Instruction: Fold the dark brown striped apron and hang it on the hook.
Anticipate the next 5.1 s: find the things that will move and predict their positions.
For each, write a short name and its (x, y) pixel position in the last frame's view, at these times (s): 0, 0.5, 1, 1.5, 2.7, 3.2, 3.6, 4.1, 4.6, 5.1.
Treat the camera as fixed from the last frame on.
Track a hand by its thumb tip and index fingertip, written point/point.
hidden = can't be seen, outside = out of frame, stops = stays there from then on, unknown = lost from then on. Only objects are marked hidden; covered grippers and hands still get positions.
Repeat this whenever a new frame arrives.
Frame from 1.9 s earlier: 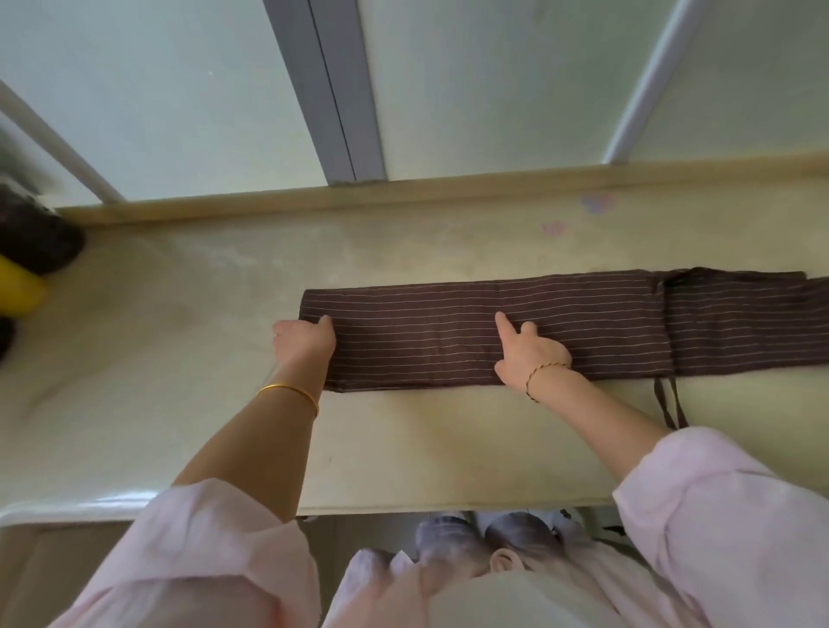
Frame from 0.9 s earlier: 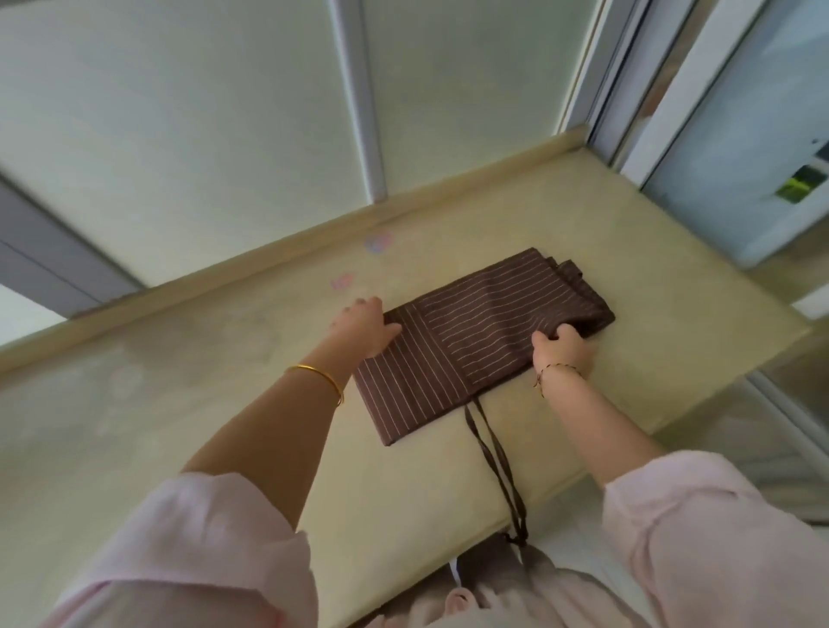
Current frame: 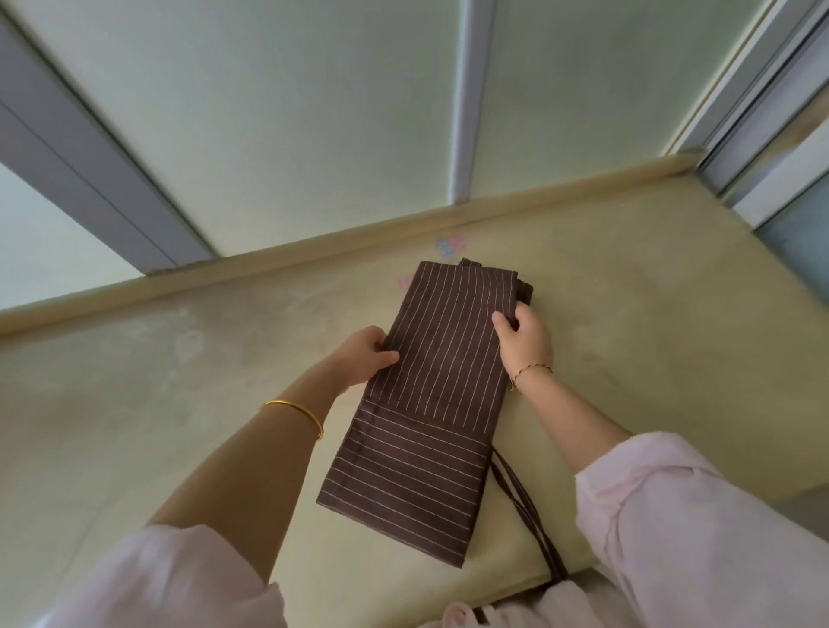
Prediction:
dark brown striped apron: (431, 401) (439, 399) (439, 394) (437, 397) (426, 447) (433, 389) (436, 378) (427, 378) (422, 385) (427, 389)
left hand: (397, 350)/(392, 351) (406, 340)/(391, 340) (391, 360)/(373, 382) (365, 451)/(358, 445) (362, 554)/(373, 545) (384, 346)/(395, 360) (383, 347)/(378, 339) (375, 383)/(361, 346) (452, 390)/(451, 343) (453, 392)/(448, 347)
right hand: (498, 310)/(494, 320) (511, 310)/(523, 309) (453, 380)/(459, 348) (448, 384)/(461, 348) (478, 422)/(454, 423) (470, 387)/(476, 388) (476, 375)/(490, 367) (478, 370)/(488, 384) (466, 380)/(481, 383) (565, 319)/(583, 321)

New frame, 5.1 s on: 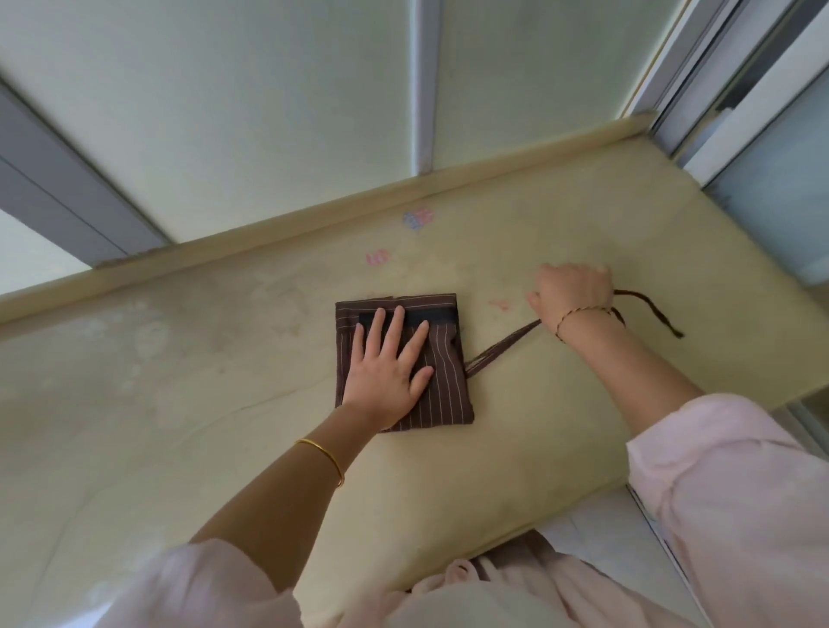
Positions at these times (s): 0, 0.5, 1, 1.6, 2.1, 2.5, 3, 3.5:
dark brown striped apron: (404, 361) (403, 370) (403, 371) (394, 251) (389, 402) (392, 395) (389, 380) (392, 388)
left hand: (430, 362)/(422, 318) (393, 309)/(383, 288) (390, 317)/(381, 296) (356, 259)/(342, 234) (370, 423)/(379, 411) (366, 380)/(369, 384) (340, 358)/(331, 346) (368, 354)/(377, 315)
right hand: (533, 281)/(550, 282) (420, 313)/(431, 291) (421, 319)/(426, 304) (418, 247)/(418, 229) (424, 422)/(420, 395) (410, 375)/(413, 372) (416, 340)/(435, 328) (404, 350)/(427, 352)

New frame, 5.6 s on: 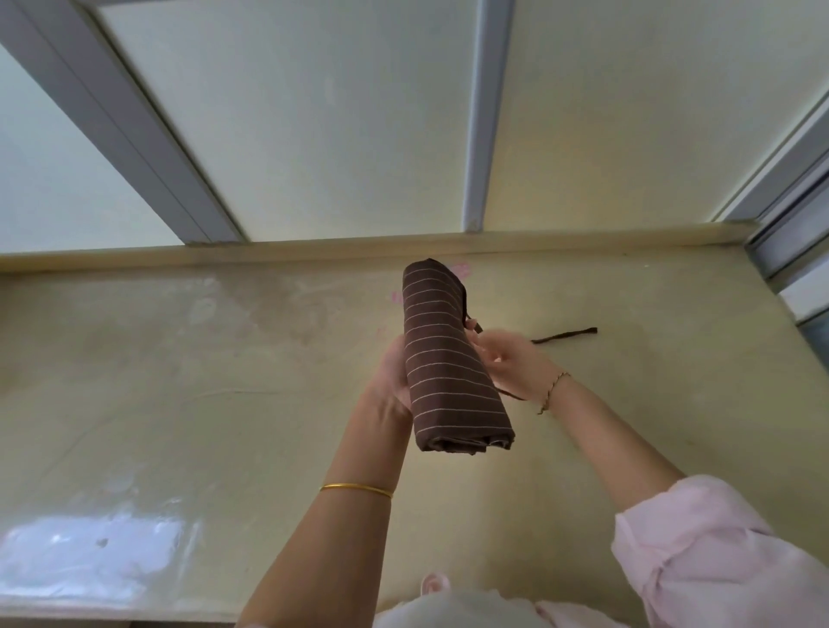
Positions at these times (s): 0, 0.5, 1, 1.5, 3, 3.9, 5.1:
dark brown striped apron: (447, 360) (438, 348) (446, 299) (457, 341) (462, 417) (464, 417) (436, 410)
left hand: (480, 339)/(486, 332) (414, 335)/(433, 332) (406, 309)/(422, 311) (427, 333)/(440, 333) (446, 380)/(469, 373) (455, 369)/(451, 370) (426, 375)/(415, 397)
right hand: (471, 352)/(471, 357) (474, 307)/(475, 328) (426, 357)/(420, 383) (452, 299)/(438, 326) (478, 379)/(476, 373) (479, 363)/(468, 367) (463, 368)/(475, 390)

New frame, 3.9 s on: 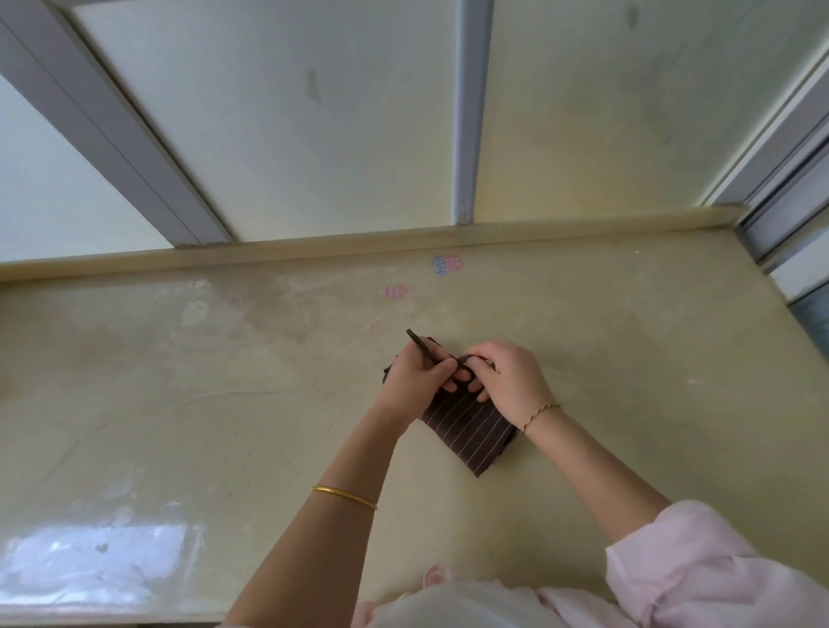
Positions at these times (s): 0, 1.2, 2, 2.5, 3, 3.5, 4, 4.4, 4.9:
dark brown striped apron: (460, 409) (432, 404) (433, 400) (431, 400) (435, 401) (430, 403) (443, 403) (441, 404) (433, 404)
left hand: (449, 362)/(446, 363) (421, 369)/(410, 391) (455, 372)/(452, 373) (447, 371)/(439, 370) (444, 375)/(436, 374) (439, 384)/(444, 372) (433, 366)/(436, 360) (436, 373)/(438, 370) (437, 372)/(432, 373)
right hand: (473, 354)/(462, 359) (457, 360)/(470, 382) (467, 358)/(461, 370) (460, 373)/(449, 359) (454, 399)/(464, 406) (450, 387)/(441, 376) (450, 374)/(450, 376) (454, 379)/(439, 372) (450, 382)/(444, 376)

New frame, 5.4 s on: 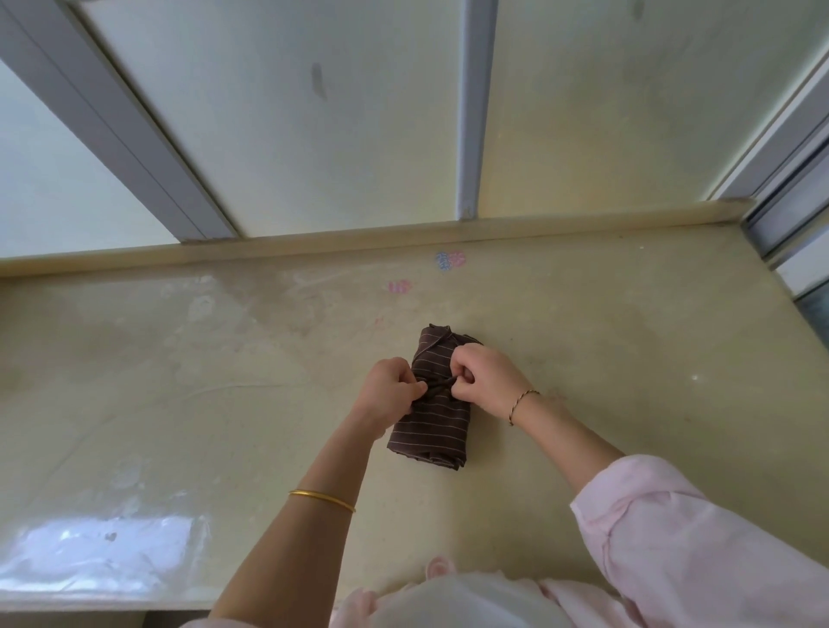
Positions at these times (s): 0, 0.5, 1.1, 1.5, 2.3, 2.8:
dark brown striped apron: (435, 398) (439, 394) (498, 248) (646, 67) hidden hidden
left hand: (419, 384)/(410, 389) (424, 381)/(412, 384) (535, 233)/(508, 187) outside unknown
right hand: (460, 383)/(460, 380) (457, 383)/(461, 374) (565, 228)/(569, 202) outside unknown

